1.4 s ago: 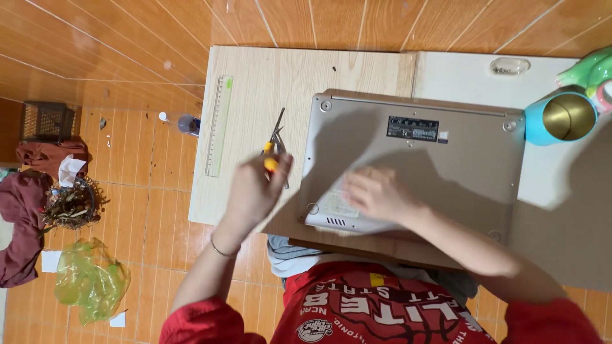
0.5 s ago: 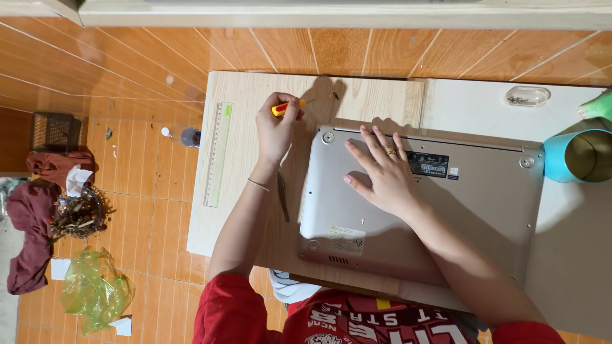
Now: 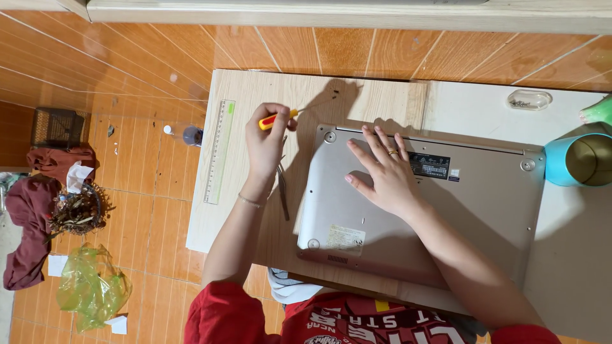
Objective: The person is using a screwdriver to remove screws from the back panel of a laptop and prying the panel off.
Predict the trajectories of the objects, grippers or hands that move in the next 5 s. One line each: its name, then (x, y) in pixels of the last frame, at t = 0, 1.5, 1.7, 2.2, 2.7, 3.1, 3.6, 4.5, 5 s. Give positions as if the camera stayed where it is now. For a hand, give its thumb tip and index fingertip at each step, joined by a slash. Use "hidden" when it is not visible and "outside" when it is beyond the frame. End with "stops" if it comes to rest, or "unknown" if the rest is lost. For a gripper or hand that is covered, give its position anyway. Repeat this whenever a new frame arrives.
yellow and red screwdriver: (285, 117) (284, 105) (284, 105) (277, 124) (284, 104) (284, 105) (274, 134) (292, 106) (287, 117)
small dark screw: (336, 92) (319, 88) (318, 88) (313, 85) (315, 80) (317, 82) (317, 88) (328, 86) (333, 95)
left hand: (285, 108)/(288, 113) (285, 99)/(284, 103) (285, 100)/(285, 103) (277, 119)/(278, 122) (287, 103)/(283, 100) (286, 104)/(285, 103) (277, 134)/(277, 132) (292, 106)/(293, 104) (286, 112)/(291, 115)

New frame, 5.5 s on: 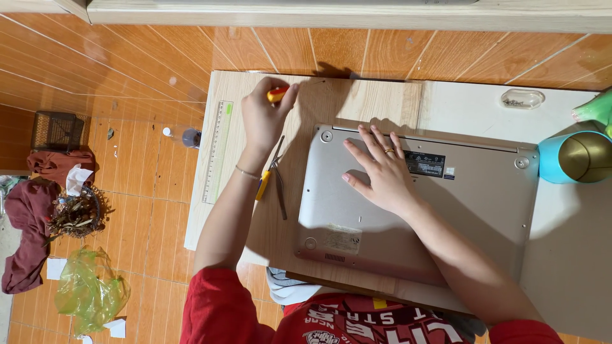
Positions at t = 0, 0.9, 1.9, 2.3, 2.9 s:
yellow and red screwdriver: (281, 94) (299, 71) (384, 105) (383, 104) (383, 110)
left hand: (295, 86)/(286, 88) (316, 68)/(302, 70) (419, 105)/(404, 80) (419, 107)/(404, 80) (408, 110)/(402, 84)
right hand: (344, 177)/(345, 143) (343, 177)/(345, 142) (427, 107)/(438, 79) (425, 110)/(436, 78) (424, 113)/(437, 82)

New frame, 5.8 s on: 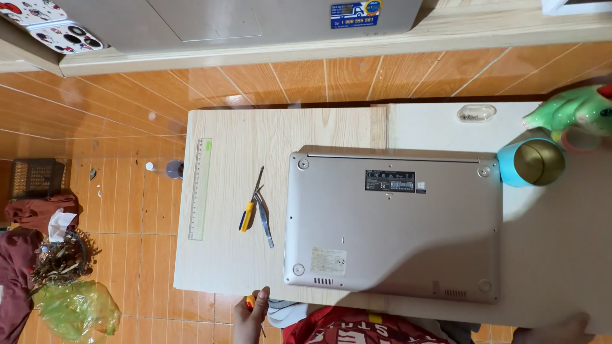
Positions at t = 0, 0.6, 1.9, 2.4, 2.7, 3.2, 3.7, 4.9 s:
yellow and red screwdriver: (254, 311) (254, 310) (257, 273) (296, 266) (319, 241) (347, 195) (367, 213) (290, 196)
clear oval screw container: (476, 113) (476, 113) (475, 114) (402, 169) (391, 184) (393, 186) (394, 182) (410, 129)
left hand: (265, 289)/(269, 299) (264, 291)/(270, 296) (265, 263)/(274, 257) (314, 259)/(312, 255) (307, 226)/(324, 228) (349, 193)/(346, 191) (374, 215)/(366, 211) (286, 192)/(287, 193)
right hand: (601, 321)/outside (578, 313)/(584, 300) (469, 125)/(471, 116) (396, 180)/(392, 168) (382, 197)/(385, 177) (389, 196)/(396, 177) (391, 192)/(401, 173) (404, 139)/(409, 122)

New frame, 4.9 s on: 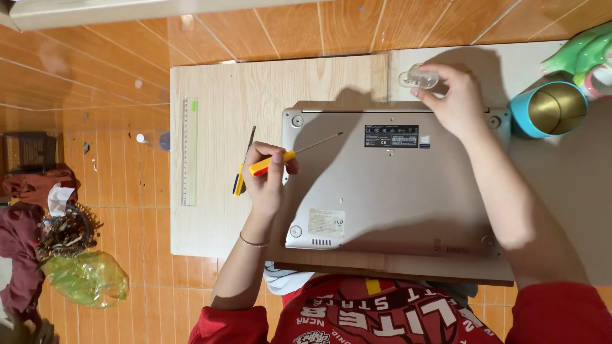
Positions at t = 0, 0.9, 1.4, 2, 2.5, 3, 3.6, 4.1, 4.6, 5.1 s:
yellow and red screwdriver: (284, 158) (252, 155) (255, 154) (249, 151) (251, 152) (251, 150) (227, 152) (232, 124) (234, 147) (228, 157)
small dark screw: (340, 133) (297, 123) (297, 122) (286, 115) (288, 117) (288, 118) hidden hidden (268, 129) (267, 134)
left hand: (279, 154)/(280, 155) (247, 150)/(251, 154) (251, 150)/(253, 152) (244, 149)/(246, 150) (247, 149)/(249, 152) (247, 148)/(249, 151) (225, 150)/(226, 150) (235, 120)/(229, 124) (234, 145)/(231, 146) (224, 152)/(224, 157)
right hand: (411, 92)/(418, 72) (319, 148)/(312, 124) (318, 149)/(310, 125) (318, 149)/(309, 125) (318, 149)/(310, 125) (306, 135)/(298, 111) (309, 130)/(294, 118) (304, 130)/(293, 109) stops

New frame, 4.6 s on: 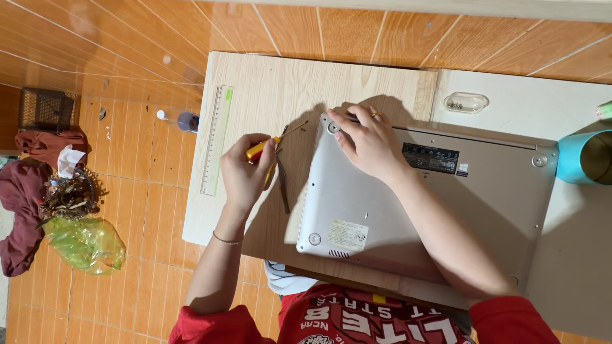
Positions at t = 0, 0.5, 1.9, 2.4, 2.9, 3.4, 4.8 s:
yellow and red screwdriver: (272, 142) (263, 151) (285, 142) (286, 141) (286, 140) (270, 150) (278, 140)
small dark screw: (304, 129) (301, 134) (323, 119) stops
left hand: (272, 141)/(268, 141) (260, 145)/(258, 150) (285, 137)/(280, 141) (286, 137)/(281, 141) (285, 135)/(281, 139) (269, 146)/(266, 148) (279, 138)/(274, 137)
right hand: (338, 137)/(331, 115) (337, 137)/(332, 115) (337, 137)/(337, 119) (337, 135)/(328, 113) (339, 138)/(322, 117) (332, 129)/(327, 116) (339, 142)/(340, 137)

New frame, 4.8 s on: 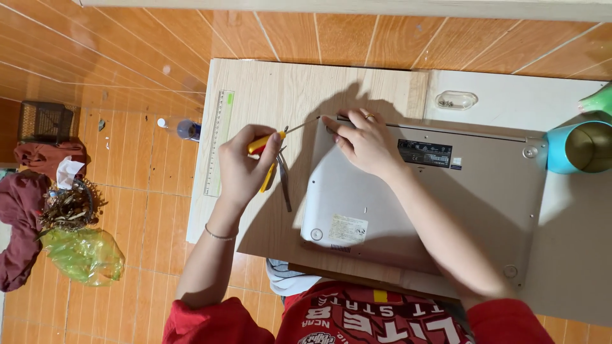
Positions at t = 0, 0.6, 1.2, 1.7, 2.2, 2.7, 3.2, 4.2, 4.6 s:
yellow and red screwdriver: (276, 137) (292, 121) hidden hidden hidden hidden hidden hidden hidden
left hand: (277, 135)/(273, 134) (300, 117)/(290, 119) (326, 103)/(313, 109) (317, 102)/(313, 99) (328, 105)/(326, 103) (326, 97)/(320, 93) (333, 97)/(334, 93) (326, 96)/(315, 99) (330, 104)/(323, 96)
right hand: (337, 139)/(338, 134) (337, 139)/(335, 128) (336, 140)/(329, 121) stops

